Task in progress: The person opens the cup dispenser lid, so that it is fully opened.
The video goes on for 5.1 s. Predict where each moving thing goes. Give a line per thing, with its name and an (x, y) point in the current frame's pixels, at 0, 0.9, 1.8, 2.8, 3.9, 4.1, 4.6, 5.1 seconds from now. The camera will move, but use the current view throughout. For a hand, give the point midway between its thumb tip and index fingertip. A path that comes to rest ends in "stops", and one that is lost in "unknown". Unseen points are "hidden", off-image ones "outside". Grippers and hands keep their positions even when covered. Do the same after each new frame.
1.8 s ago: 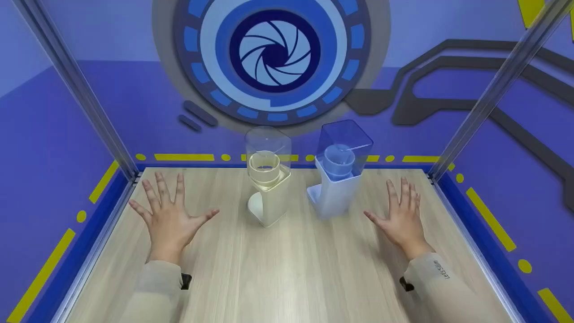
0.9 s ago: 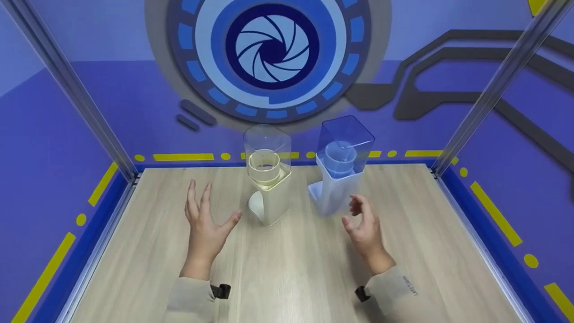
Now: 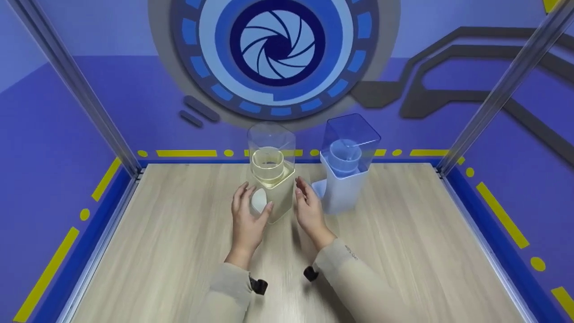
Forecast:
cream cup dispenser body: (272, 187) (271, 186) (268, 195) (268, 198) (269, 199) (269, 200) (277, 206) (285, 214)
clear dispenser lid: (272, 152) (270, 154) (267, 161) (267, 169) (266, 167) (267, 168) (276, 176) (287, 185)
left hand: (268, 198) (266, 195) (250, 197) (262, 200) (262, 199) (262, 199) (266, 203) (275, 209)
right hand: (301, 187) (294, 190) (287, 213) (278, 224) (290, 189) (290, 190) (298, 201) (306, 216)

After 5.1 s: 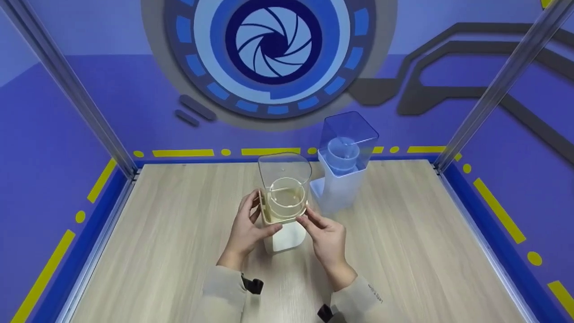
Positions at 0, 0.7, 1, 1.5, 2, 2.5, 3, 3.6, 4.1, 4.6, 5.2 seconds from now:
right hand: (305, 215) (311, 197) (299, 184) (298, 185) (299, 185) stops

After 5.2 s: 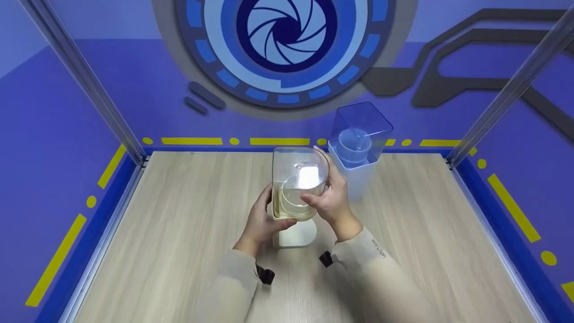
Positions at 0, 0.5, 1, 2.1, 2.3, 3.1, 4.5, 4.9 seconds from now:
clear dispenser lid: (300, 179) (314, 168) (327, 153) (308, 143) (305, 145) (296, 161) (295, 167) (296, 167)
right hand: (312, 174) (326, 163) (342, 154) (319, 149) (315, 148) (309, 163) (308, 177) (318, 193)

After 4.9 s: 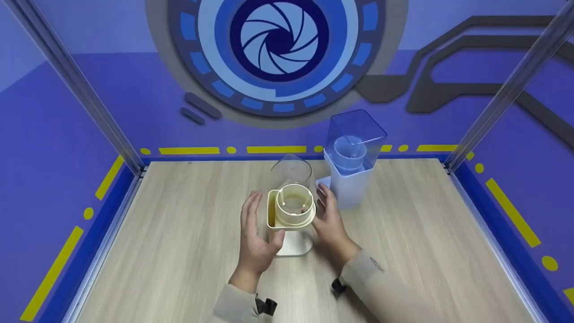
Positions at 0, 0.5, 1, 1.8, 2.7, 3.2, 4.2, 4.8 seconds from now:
light blue cup dispenser body: (347, 175) (347, 175) (347, 175) (346, 178) (349, 179) (352, 186) (362, 192) (364, 195)
translucent blue dispenser lid: (355, 140) (355, 140) (355, 140) (354, 142) (356, 145) (360, 153) (373, 160) (376, 162)
left hand: (278, 214) (315, 239) (351, 235) (346, 186) (348, 186) (348, 193) (360, 195) (363, 194)
right hand: (315, 200) (345, 215) (372, 199) (376, 172) (370, 173) (373, 184) (379, 202) (385, 211)

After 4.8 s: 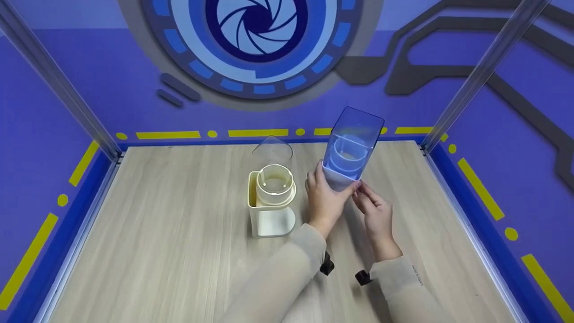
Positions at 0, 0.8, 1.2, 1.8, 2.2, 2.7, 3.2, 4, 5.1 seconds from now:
light blue cup dispenser body: (342, 172) (342, 173) (342, 173) (348, 180) (353, 186) (354, 193) stops
translucent blue dispenser lid: (353, 141) (353, 142) (353, 143) (361, 150) (364, 157) (365, 164) stops
left hand: (342, 174) (341, 175) (342, 175) (344, 179) (346, 180) (345, 185) (348, 191) stops
right hand: (363, 190) (375, 153) (370, 155) (377, 172) (380, 184) (382, 191) (393, 158) (384, 150) (386, 153)

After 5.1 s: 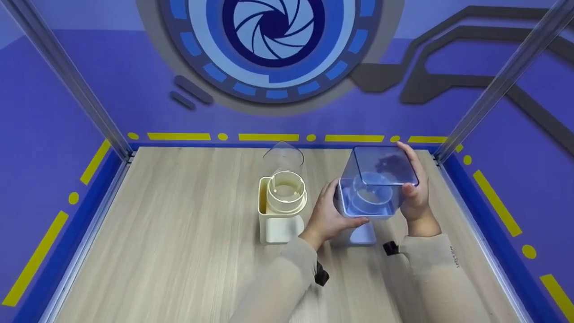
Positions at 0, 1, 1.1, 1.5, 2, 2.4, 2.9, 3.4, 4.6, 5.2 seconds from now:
translucent blue dispenser lid: (379, 179) (378, 178) (379, 178) (392, 164) (399, 155) (408, 141) (409, 137) (407, 136) (386, 155) (376, 163)
right hand: (402, 165) (400, 164) (402, 163) (419, 152) (430, 146) (439, 143) (430, 141) (424, 144) (403, 162) (398, 172)

